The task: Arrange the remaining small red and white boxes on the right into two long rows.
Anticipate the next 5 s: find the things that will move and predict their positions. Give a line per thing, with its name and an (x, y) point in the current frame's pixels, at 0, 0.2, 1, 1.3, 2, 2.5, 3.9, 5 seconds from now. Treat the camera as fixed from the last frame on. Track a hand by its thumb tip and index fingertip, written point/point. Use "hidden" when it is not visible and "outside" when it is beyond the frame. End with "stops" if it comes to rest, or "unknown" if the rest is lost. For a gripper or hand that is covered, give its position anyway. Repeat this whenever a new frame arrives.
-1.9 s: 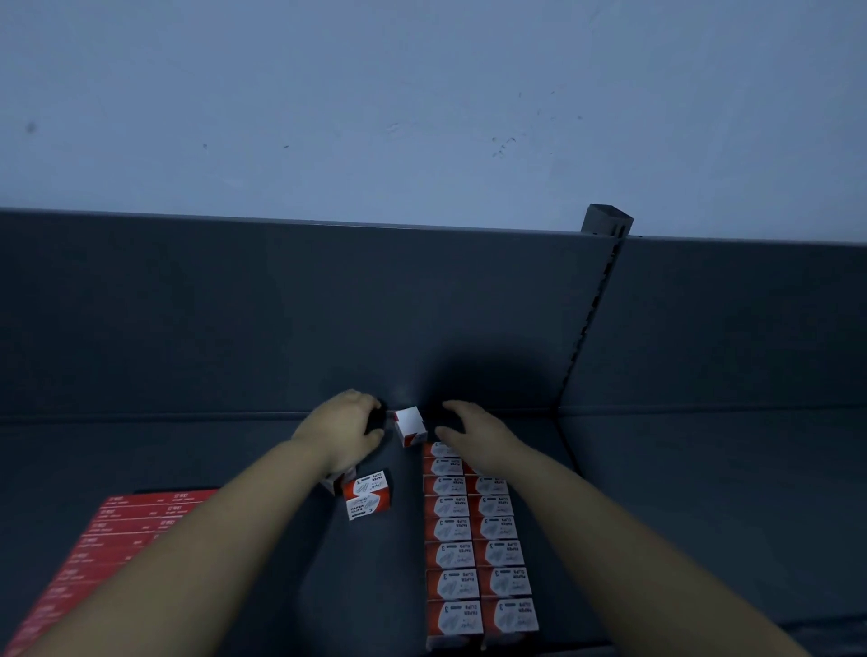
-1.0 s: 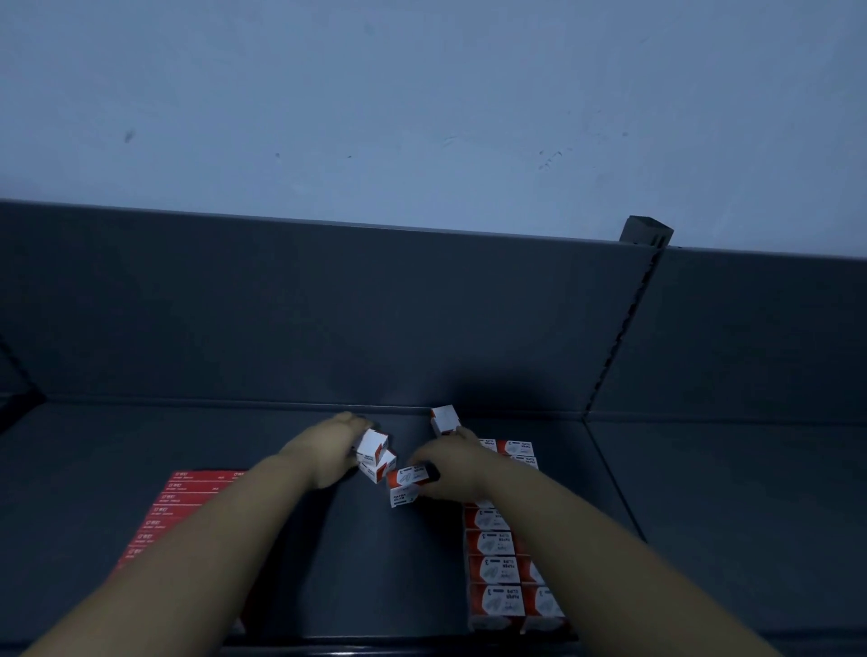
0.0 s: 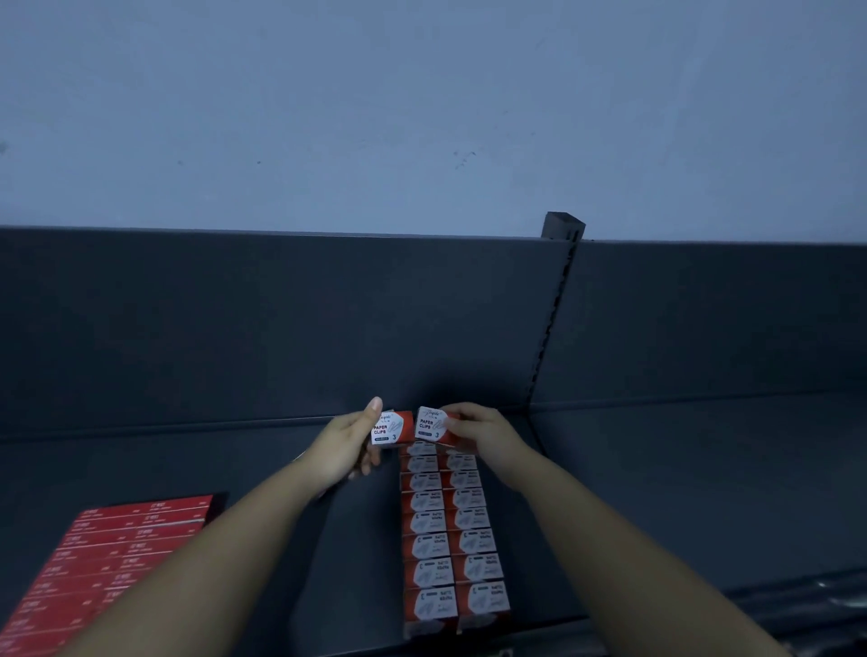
small red and white paper clip box: (435, 425) (446, 430) (461, 436) (463, 432) (461, 413) (458, 421) (451, 432) (453, 431)
small red and white paper clip box: (392, 428) (407, 430) (427, 436) (428, 431) (428, 410) (428, 417) (422, 429) (418, 431)
left hand: (381, 399)/(385, 445) (395, 400)/(403, 448) (414, 405)/(420, 452) (416, 400)/(424, 441) (420, 405)/(416, 412) (419, 412)/(417, 419) (409, 422)/(425, 425) (384, 427)/(394, 405)
right hand: (444, 423)/(433, 419) (453, 426)/(440, 421) (467, 432)/(455, 427) (469, 428)/(456, 421) (466, 422)/(460, 398) (460, 429)/(457, 409) (462, 430)/(450, 427) (461, 425)/(456, 417)

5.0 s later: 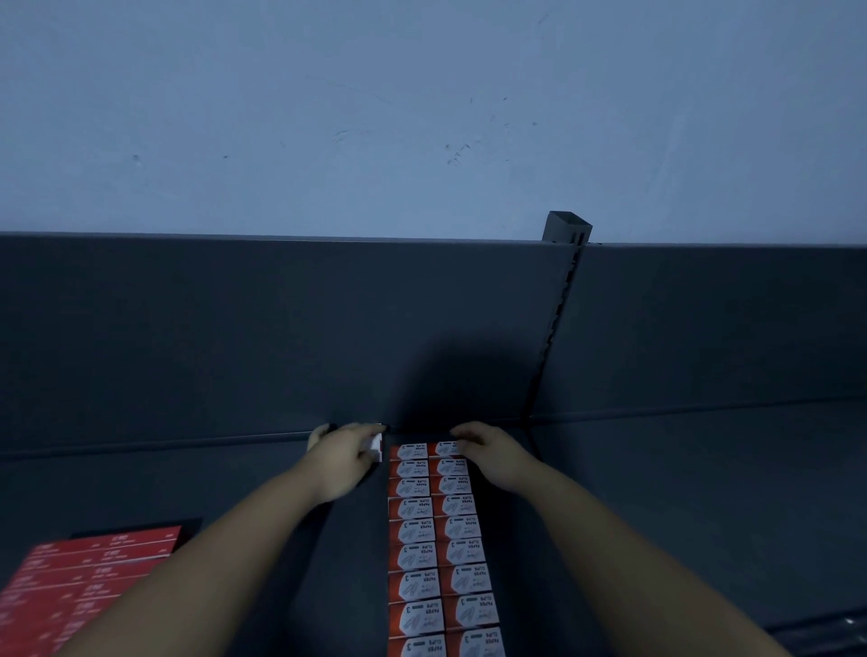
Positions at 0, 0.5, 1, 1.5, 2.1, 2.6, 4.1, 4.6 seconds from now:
small red and white paper clip box: (375, 446) (366, 445) (366, 445) (354, 450) (341, 459) (336, 454) (461, 460) (475, 451)
small red and white paper clip box: hidden hidden (297, 494) (295, 492) (292, 494) (299, 474) (410, 460) (417, 460)
left hand: (371, 445)/(384, 420) (323, 479)/(318, 431) (302, 506)/(293, 458) (294, 501)/(291, 456) (278, 511)/(303, 456) (295, 477)/(295, 449) (392, 431)/(403, 489) (396, 438)/(411, 487)
right hand: (455, 442)/(450, 432) (406, 451)/(407, 423) (358, 473)/(363, 458) (356, 486)/(347, 468) (364, 477)/(329, 438) (330, 460)/(326, 424) (463, 467)/(454, 443) (476, 462)/(476, 434)

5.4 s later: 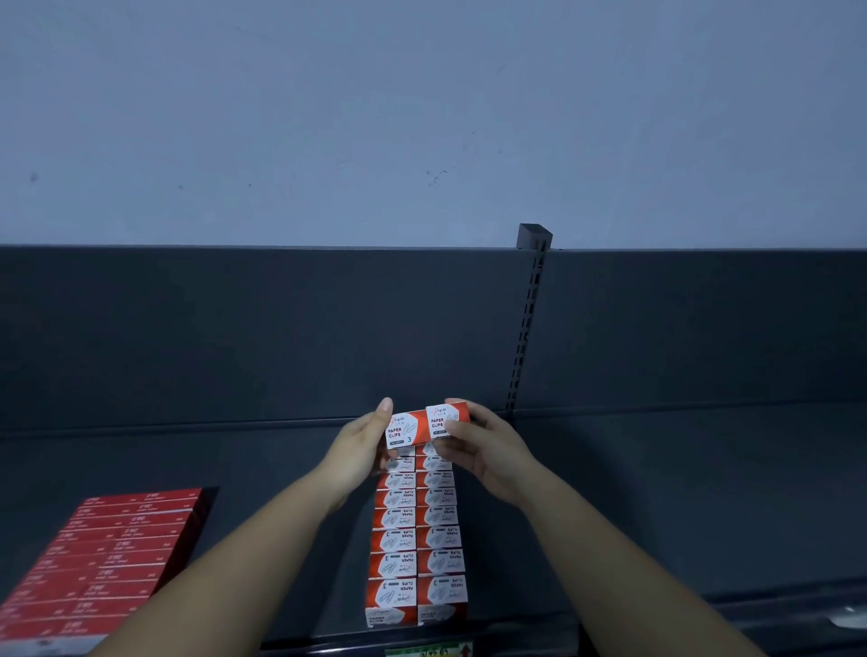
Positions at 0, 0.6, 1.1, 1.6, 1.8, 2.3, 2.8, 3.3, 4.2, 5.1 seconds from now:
small red and white paper clip box: (406, 429) (411, 436) (409, 440) (401, 418) (394, 406) (394, 410) (402, 424) stops
left hand: (393, 404)/(403, 445) (397, 407)/(408, 451) (401, 421)/(399, 448) (395, 417)/(395, 415) (390, 406)/(387, 405) (394, 408)/(389, 409) (398, 424)/(396, 420) (390, 417)/(399, 417) (370, 396)/(382, 410) (364, 413)/(390, 415)
right hand: (444, 424)/(442, 407) (472, 413)/(451, 422) (455, 424)/(446, 422) (437, 417)/(440, 406) (439, 409)/(443, 395) (439, 412)/(444, 400) (438, 423)/(433, 414) (440, 421)/(427, 419) (433, 404)/(439, 411) (450, 421)/(427, 430)

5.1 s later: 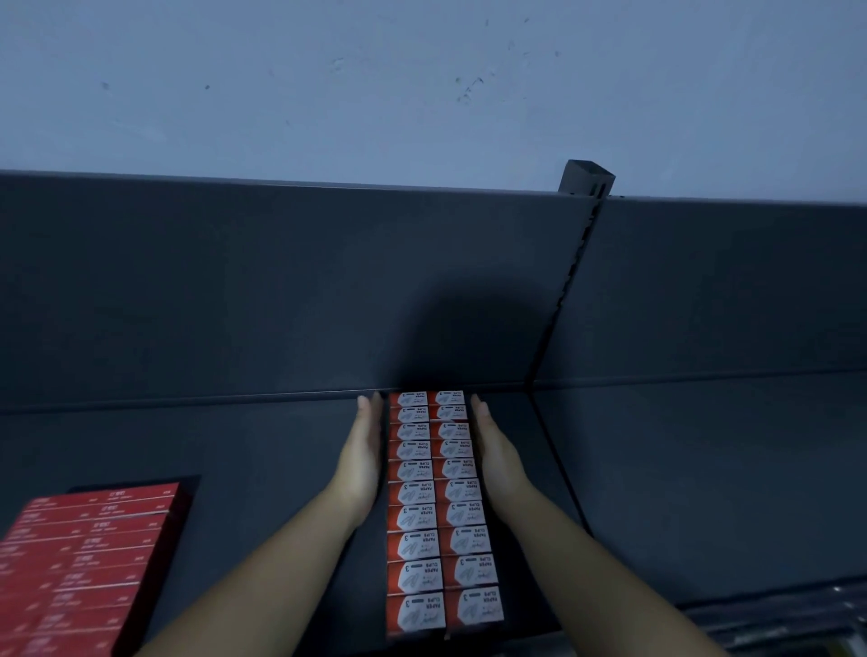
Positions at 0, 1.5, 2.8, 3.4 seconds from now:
left hand: (373, 395)/(400, 392) (376, 375)/(392, 386) (379, 411)/(428, 422) (382, 479)/(421, 500)
right hand: (474, 403)/(444, 410) (463, 384)/(440, 405) (478, 413)/(450, 433) (488, 471)/(454, 489)

